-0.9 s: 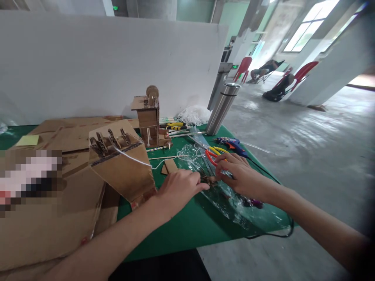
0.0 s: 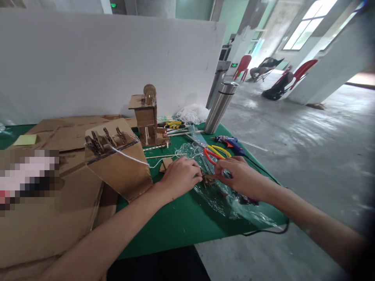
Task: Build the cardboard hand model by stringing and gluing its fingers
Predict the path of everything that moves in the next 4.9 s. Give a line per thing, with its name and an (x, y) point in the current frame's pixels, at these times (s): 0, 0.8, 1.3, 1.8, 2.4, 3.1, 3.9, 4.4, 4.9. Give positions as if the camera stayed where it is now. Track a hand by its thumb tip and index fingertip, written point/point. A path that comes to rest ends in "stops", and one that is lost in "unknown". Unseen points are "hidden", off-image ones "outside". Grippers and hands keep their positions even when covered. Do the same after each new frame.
clear plastic bag: (223, 194) (221, 192) (220, 194) (217, 193) (214, 192) (221, 197) (215, 191) (218, 192) (222, 189)
left hand: (202, 179)/(201, 179) (174, 222)/(177, 206) (178, 238)/(183, 216) (182, 259)/(190, 234) (183, 221)/(191, 211) (210, 175)/(207, 179) (202, 185)/(200, 184) (189, 192)/(194, 182) (188, 187)/(188, 190)
right hand: (213, 175)/(216, 177) (219, 178)/(211, 182) (215, 179)/(211, 183) (211, 193)/(206, 198) (210, 215)/(199, 209) (221, 187)/(213, 190) (214, 219)/(215, 224) (221, 191)/(218, 194) (217, 172)/(214, 173)

